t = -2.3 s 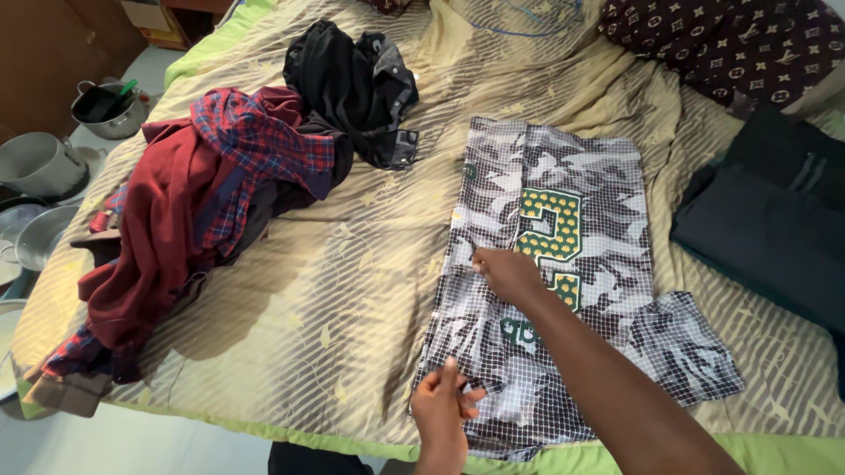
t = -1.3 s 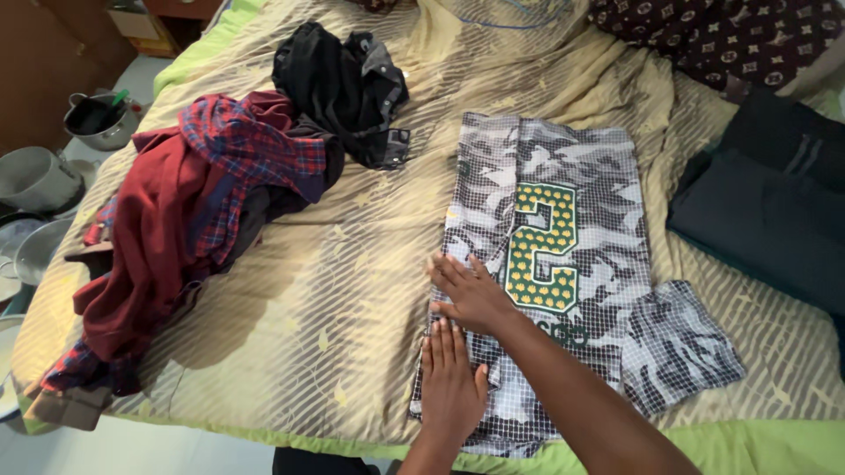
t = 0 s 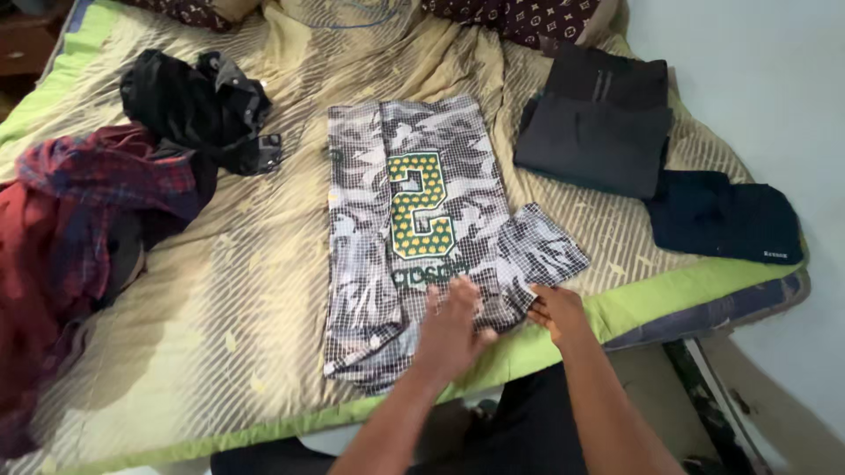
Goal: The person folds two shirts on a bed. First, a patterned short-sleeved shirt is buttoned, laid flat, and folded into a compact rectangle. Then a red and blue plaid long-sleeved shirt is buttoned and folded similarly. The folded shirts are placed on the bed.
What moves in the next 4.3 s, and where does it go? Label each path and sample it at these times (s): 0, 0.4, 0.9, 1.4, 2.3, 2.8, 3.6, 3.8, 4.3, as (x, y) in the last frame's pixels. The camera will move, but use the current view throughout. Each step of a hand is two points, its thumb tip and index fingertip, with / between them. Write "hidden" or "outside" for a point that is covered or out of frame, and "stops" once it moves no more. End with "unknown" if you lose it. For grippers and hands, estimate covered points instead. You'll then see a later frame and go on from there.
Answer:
grey camouflage patterned shirt: (422, 235) (428, 240) (432, 240) (400, 244) (401, 250) (400, 246) (394, 212) stops
left hand: (491, 331)/(469, 291) (461, 363)/(460, 324) (498, 380)/(481, 322) (491, 383)/(474, 345) (371, 379)/(367, 361) (346, 371)/(347, 356) (337, 277)/(337, 270) (340, 294)/(335, 274) (326, 281)/(325, 268)
right hand: (538, 288)/(540, 289) (548, 283)/(547, 282) (530, 297)/(532, 288) (415, 338)/(414, 323) (462, 350)/(469, 334) (478, 359)/(466, 334) (469, 269)/(468, 256) (466, 264)/(461, 249) (476, 265)/(477, 257)

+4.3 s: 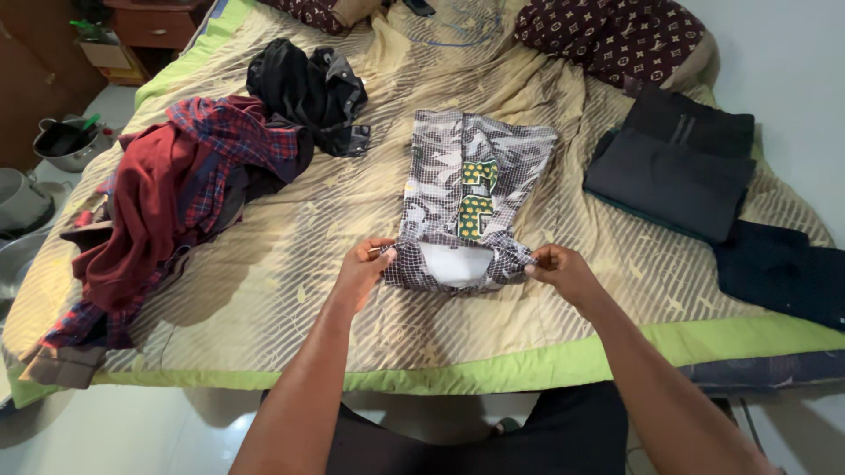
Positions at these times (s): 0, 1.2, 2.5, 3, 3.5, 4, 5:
grey camouflage patterned shirt: (469, 205) (474, 236) (459, 226) (458, 225) (464, 219) (461, 247) (447, 230)
left hand: (392, 253)/(392, 243) (502, 325)/(498, 306) (542, 144)/(539, 143) (472, 145)/(460, 128) (491, 264)/(493, 255) (415, 269)/(412, 262) (507, 340)/(503, 331)
right hand: (529, 270)/(532, 264) (537, 370)/(522, 350) (503, 356)/(502, 339) (497, 351)/(500, 339) (504, 311)/(511, 302) (503, 328)/(513, 344) (510, 199)/(511, 196)

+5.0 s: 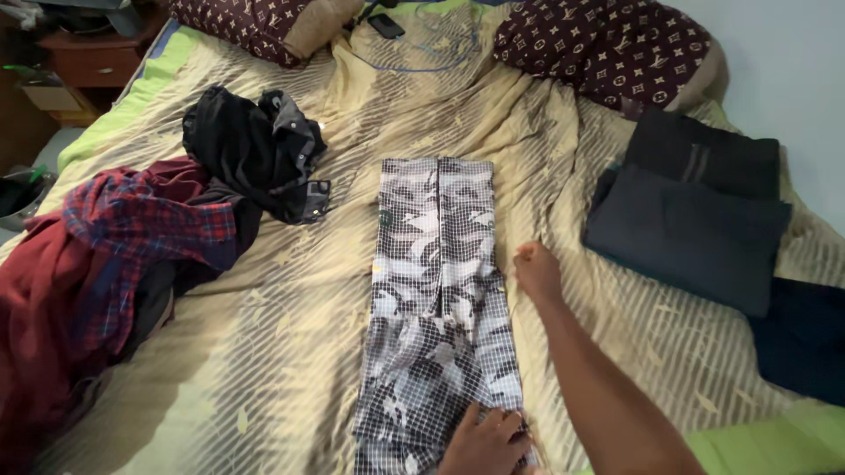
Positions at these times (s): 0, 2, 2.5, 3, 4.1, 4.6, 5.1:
grey camouflage patterned shirt: (436, 317) (448, 280) (439, 272) (439, 272) (448, 323) (459, 331) (449, 333)
right hand: (513, 258)/(513, 252) (497, 159)/(503, 151) (445, 176)/(454, 159) (490, 257)/(494, 215) (484, 389)/(489, 358) (417, 403)/(426, 381) (431, 379)/(451, 365)

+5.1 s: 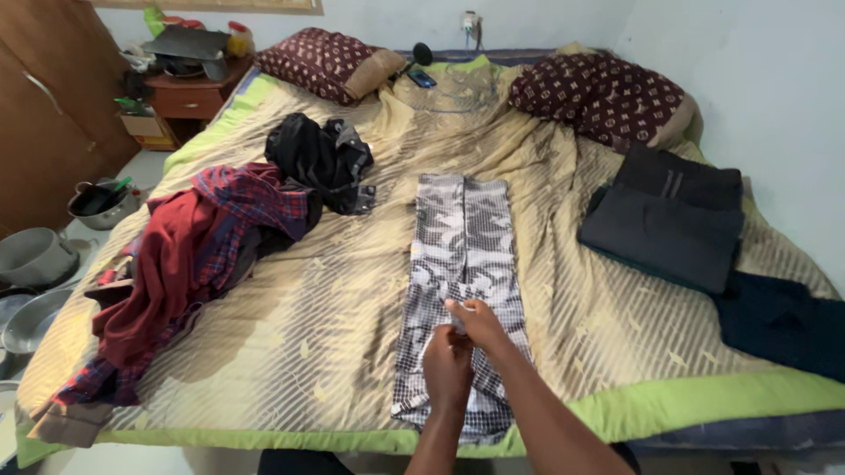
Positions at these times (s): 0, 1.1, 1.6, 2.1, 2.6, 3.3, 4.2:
left hand: (467, 336)/(461, 339) (486, 380)/(492, 360) (516, 359)/(499, 322) (508, 353)/(491, 319) (442, 214)/(435, 199) (420, 190)/(419, 187) (420, 205)/(415, 196)
right hand: (450, 308)/(464, 308) (517, 316)/(529, 313) (490, 313)/(503, 285) (490, 307)/(501, 284) (511, 219)/(511, 208) (493, 185)/(491, 188) (535, 213)/(533, 217)

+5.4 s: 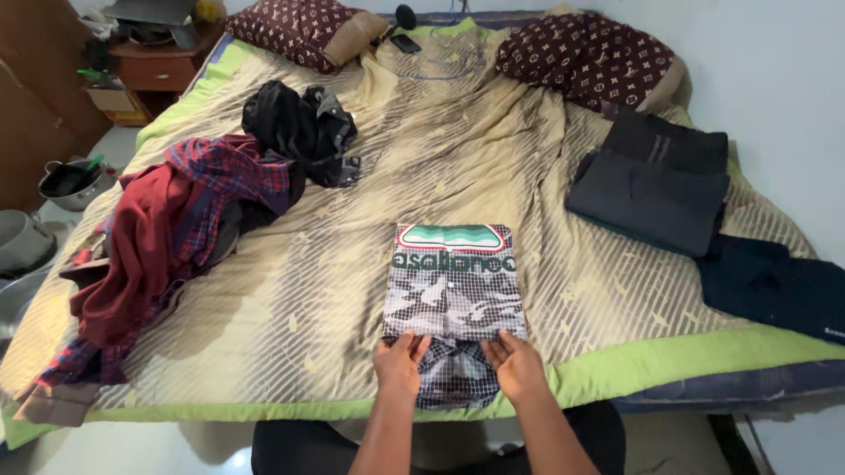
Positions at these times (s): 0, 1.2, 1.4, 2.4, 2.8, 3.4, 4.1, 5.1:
grey camouflage patterned shirt: (454, 303) (457, 315) (458, 318) (447, 329) (448, 327) (448, 327) (450, 325) (441, 316)
left hand: (410, 331)/(403, 329) (397, 374)/(396, 376) (393, 373)/(373, 377) (396, 253)/(391, 257) (394, 254)/(392, 258) (395, 256)/(393, 259) (396, 254)/(395, 258) (391, 248)/(388, 254)
right hand: (503, 332)/(504, 332) (515, 374)/(515, 380) (527, 364)/(544, 383) (509, 233)/(509, 249) (511, 239)/(511, 240) (510, 239)/(508, 257) (510, 241)/(506, 243) (500, 238)/(499, 240)

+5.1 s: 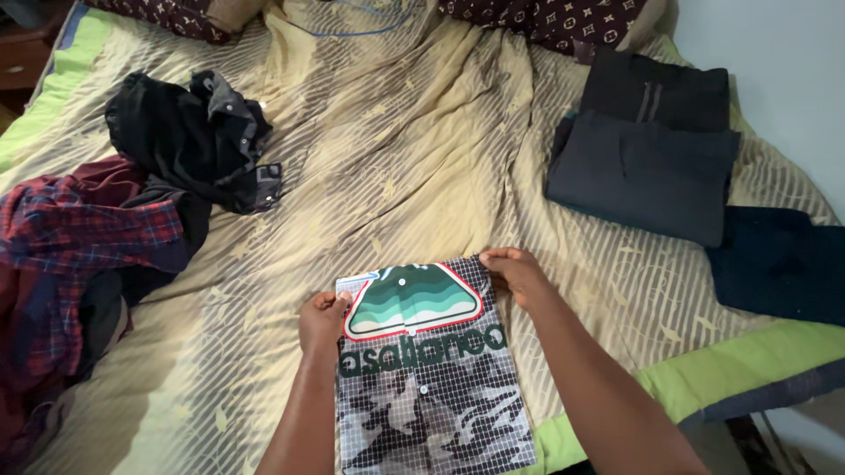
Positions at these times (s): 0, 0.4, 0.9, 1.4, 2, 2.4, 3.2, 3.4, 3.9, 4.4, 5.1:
grey camouflage patterned shirt: (426, 367) (433, 362) (433, 362) (436, 365) (431, 357) (422, 366) (429, 400) stops
left hand: (348, 294)/(347, 299) (390, 299)/(362, 271) (366, 293)/(341, 279) (367, 291)/(361, 282) (357, 278)/(357, 264) (332, 341)/(330, 323) (419, 404)/(407, 364) (431, 391)/(409, 348) (435, 382)/(411, 342) (366, 423)/(331, 395) (373, 405)/(370, 387)
right hand: (484, 257)/(484, 256) (463, 274)/(476, 242) (474, 272)/(491, 253) (480, 279)/(485, 277) (481, 270)/(478, 256) (498, 305)/(499, 291) (470, 378)/(458, 352) (430, 380)/(443, 334) (434, 372)/(443, 331) (502, 384)/(525, 352) (513, 387)/(515, 380)

